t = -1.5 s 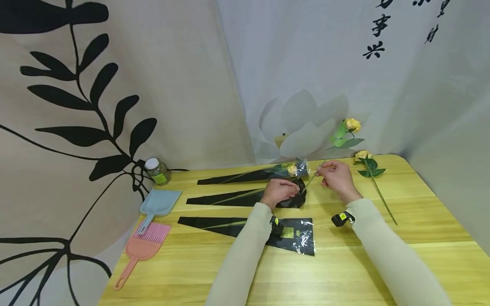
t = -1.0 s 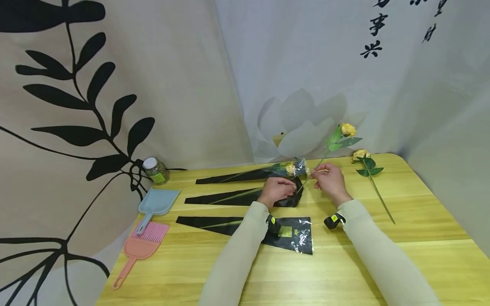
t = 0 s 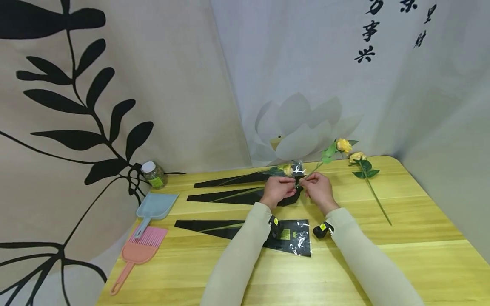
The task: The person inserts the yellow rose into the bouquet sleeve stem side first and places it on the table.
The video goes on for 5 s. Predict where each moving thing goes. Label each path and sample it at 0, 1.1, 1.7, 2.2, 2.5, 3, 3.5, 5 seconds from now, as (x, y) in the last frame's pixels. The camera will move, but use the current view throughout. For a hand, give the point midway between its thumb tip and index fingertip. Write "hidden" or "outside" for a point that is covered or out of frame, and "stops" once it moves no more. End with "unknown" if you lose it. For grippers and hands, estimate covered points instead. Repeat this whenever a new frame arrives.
yellow rose: (324, 161) (323, 163) (314, 171) (307, 174) (306, 173) (305, 173) (301, 178) (299, 177)
right hand: (298, 180) (311, 169) (302, 175) (296, 177) (300, 174) (306, 171) stops

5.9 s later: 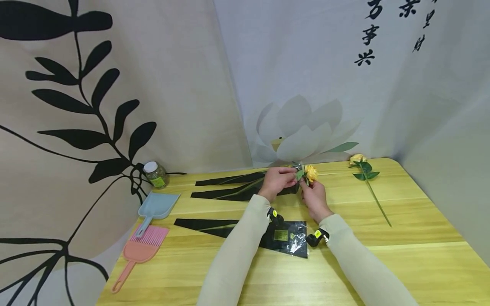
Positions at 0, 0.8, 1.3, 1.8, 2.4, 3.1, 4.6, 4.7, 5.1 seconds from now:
yellow rose: (297, 177) (296, 179) (297, 181) (297, 182) (293, 187) (293, 187) (288, 193) (288, 193) (294, 194)
right hand: (296, 179) (311, 171) (307, 172) (304, 174) (299, 176) (300, 180) (288, 188) (288, 188) (300, 180)

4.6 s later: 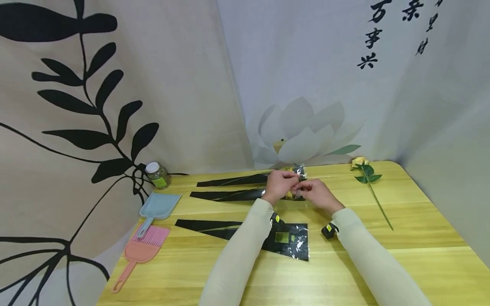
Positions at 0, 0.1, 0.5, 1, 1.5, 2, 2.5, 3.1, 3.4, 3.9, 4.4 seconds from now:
yellow rose: (289, 195) (290, 195) (296, 196) (294, 196) (275, 194) stops
black bouquet sleeve: (234, 230) (234, 230) (234, 230) (234, 230) (234, 230) (234, 230) (234, 230) (234, 230) (234, 230) (253, 231) (261, 230)
left hand: (294, 177) (294, 177) (301, 180) (296, 177) (269, 186) (267, 193) (265, 194) (260, 197) (260, 207) (261, 233) (266, 234)
right hand: (289, 190) (290, 189) (302, 182) (302, 184) (301, 182) (299, 184) (301, 184) (305, 195) (306, 203) (297, 220) (300, 224)

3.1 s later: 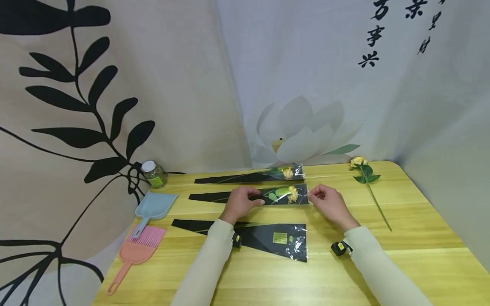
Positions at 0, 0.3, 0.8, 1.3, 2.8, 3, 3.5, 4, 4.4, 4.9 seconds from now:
black bouquet sleeve: (250, 236) (250, 236) (250, 236) (255, 235) (248, 230) stops
left hand: (258, 197) (258, 207) (259, 234) (264, 235) (279, 218) (288, 217) (292, 220) stops
right hand: (304, 195) (305, 204) (295, 220) (298, 224) (299, 220) (298, 220) (295, 219) (288, 221) (294, 217) (303, 218)

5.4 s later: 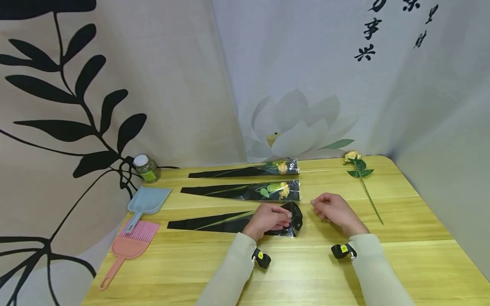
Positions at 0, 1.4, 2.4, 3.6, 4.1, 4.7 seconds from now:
yellow rose: (361, 178) (361, 178) (363, 179) (330, 176) (328, 180) (323, 184)
right hand: (307, 203) (366, 187) (353, 202) (311, 196) (306, 200) (297, 204)

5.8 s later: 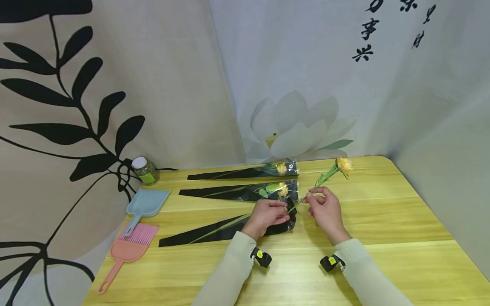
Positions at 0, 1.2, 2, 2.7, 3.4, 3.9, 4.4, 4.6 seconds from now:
yellow rose: (318, 185) (311, 196) (310, 198) (300, 199) (295, 199) (290, 198) stops
black bouquet sleeve: (234, 228) (234, 222) (235, 219) (236, 217) (233, 217) stops
left hand: (283, 207) (284, 205) (285, 202) (285, 198) (281, 197) (279, 195) stops
right hand: (303, 193) (305, 197) (303, 198) (294, 200) (299, 194) (292, 194) (288, 198) (287, 198)

